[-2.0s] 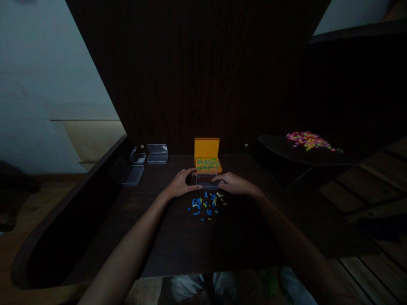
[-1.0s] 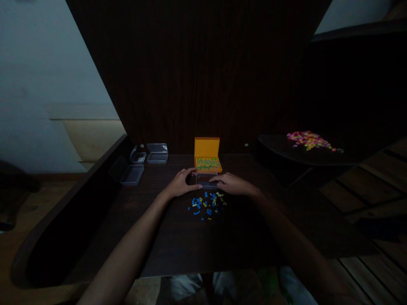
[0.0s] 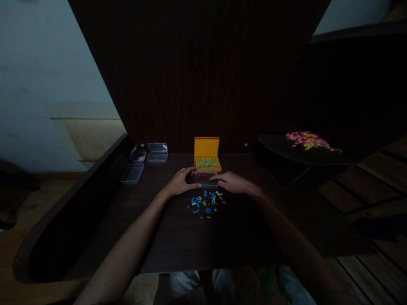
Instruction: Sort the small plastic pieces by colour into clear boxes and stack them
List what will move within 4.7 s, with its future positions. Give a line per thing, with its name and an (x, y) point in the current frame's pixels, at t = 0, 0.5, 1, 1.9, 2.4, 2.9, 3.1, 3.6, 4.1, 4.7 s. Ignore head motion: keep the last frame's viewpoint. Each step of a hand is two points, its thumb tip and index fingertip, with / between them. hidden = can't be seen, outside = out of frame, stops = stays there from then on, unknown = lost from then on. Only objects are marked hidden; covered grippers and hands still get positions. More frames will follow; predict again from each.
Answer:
right hand: (219, 183)/(208, 181) (218, 184)/(207, 183) (222, 185)/(211, 182) (219, 196)/(212, 191) (211, 198)/(210, 183) (215, 195)/(213, 183) (212, 211)/(209, 206) (210, 225)/(205, 222) (216, 220)/(215, 221) (219, 195)/(219, 197)

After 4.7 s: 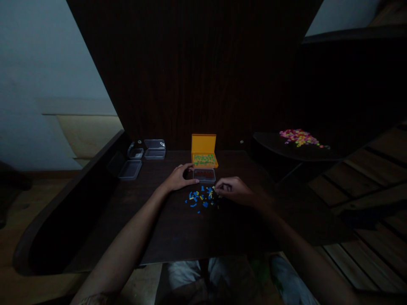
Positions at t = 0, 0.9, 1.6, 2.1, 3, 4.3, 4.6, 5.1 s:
right hand: (216, 190)/(216, 191) (206, 171)/(201, 173) (208, 175)/(204, 175) (205, 178)/(202, 177) (210, 177)/(202, 178) (216, 202)/(212, 201) (216, 203)/(214, 204) (221, 203)/(219, 202)

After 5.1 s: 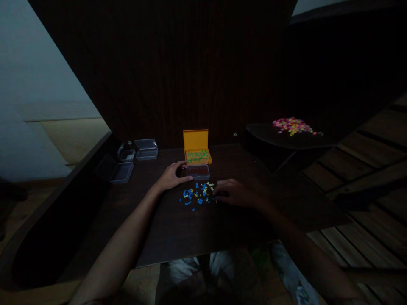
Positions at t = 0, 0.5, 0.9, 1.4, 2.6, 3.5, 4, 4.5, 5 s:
right hand: (216, 198)/(214, 198) (216, 198)/(214, 200) (217, 197)/(215, 198) (214, 197)/(213, 198) (199, 174)/(196, 176) (206, 201)/(205, 202) (202, 186)/(201, 188) (196, 173)/(195, 175) (198, 172)/(196, 174)

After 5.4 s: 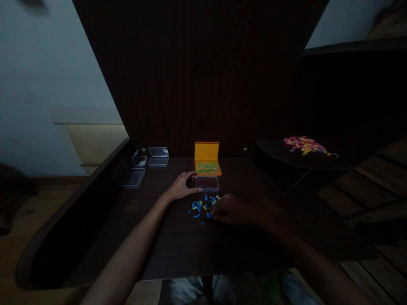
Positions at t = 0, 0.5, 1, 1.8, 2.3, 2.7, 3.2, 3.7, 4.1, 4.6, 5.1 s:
right hand: (216, 218)/(211, 218) (218, 225)/(214, 225) (219, 226)/(218, 228) (216, 188)/(213, 190) (211, 185)/(209, 187) (209, 186)/(207, 187) (211, 184)/(208, 186) (211, 186)/(209, 189) (216, 181)/(212, 182) (224, 183)/(221, 184) (222, 183)/(220, 185)

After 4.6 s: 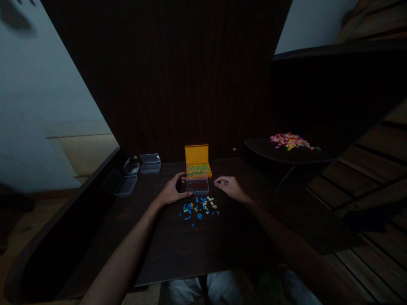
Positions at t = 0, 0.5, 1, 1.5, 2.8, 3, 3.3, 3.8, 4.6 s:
clear hinged box with dark red pieces: (198, 183) (198, 184) (195, 185) (169, 182) (175, 166) stops
empty clear hinged box: (150, 164) (150, 164) (150, 164) (150, 164) (150, 164) (150, 164) (150, 164) (151, 164) (165, 190)
left hand: (192, 194)/(187, 174) (191, 194)/(185, 176) (187, 197)/(182, 185) (166, 195)/(156, 184) (180, 172)/(168, 167) (181, 172)/(169, 167) (180, 175)/(167, 167) (152, 179)/(154, 172) (169, 204)/(172, 203)

